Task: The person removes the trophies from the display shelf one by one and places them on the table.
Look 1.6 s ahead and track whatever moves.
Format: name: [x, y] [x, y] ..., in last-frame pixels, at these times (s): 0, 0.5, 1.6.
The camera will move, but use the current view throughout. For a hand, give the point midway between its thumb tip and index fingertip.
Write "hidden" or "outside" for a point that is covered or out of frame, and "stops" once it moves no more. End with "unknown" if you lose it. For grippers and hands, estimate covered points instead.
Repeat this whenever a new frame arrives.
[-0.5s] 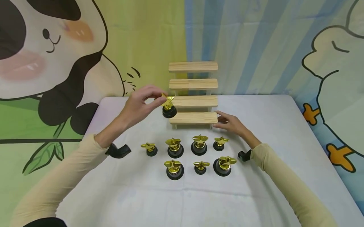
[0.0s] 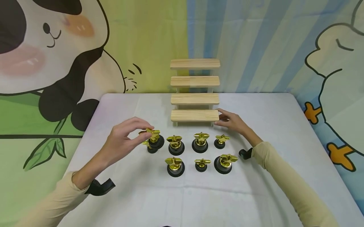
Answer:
small gold star trophy with black base: [155, 138] [152, 151] [150, 165]
left hand: [150, 134] [148, 149] [148, 165]

